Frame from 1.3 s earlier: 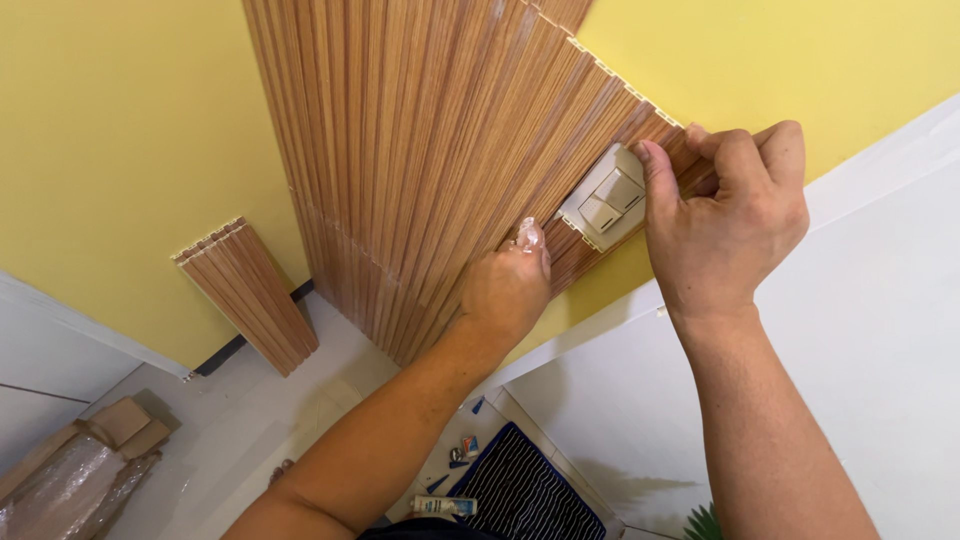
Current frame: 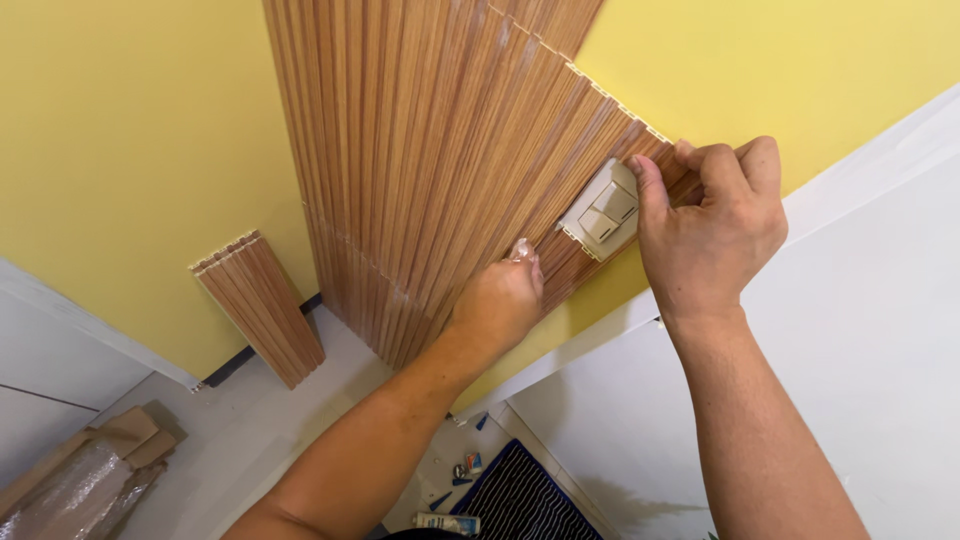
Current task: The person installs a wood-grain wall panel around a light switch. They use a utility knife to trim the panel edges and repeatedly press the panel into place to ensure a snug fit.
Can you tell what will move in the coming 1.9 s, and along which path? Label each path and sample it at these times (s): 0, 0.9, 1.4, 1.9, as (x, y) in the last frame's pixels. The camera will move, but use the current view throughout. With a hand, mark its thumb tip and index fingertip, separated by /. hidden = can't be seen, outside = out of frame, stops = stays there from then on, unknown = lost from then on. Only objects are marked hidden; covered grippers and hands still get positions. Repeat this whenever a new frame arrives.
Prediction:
yellow utility knife: (521, 256) (505, 280) (530, 259) (537, 242)
left hand: (536, 261)/(527, 266) (512, 294)/(498, 284) (516, 289)/(511, 273) (514, 278)/(505, 271)

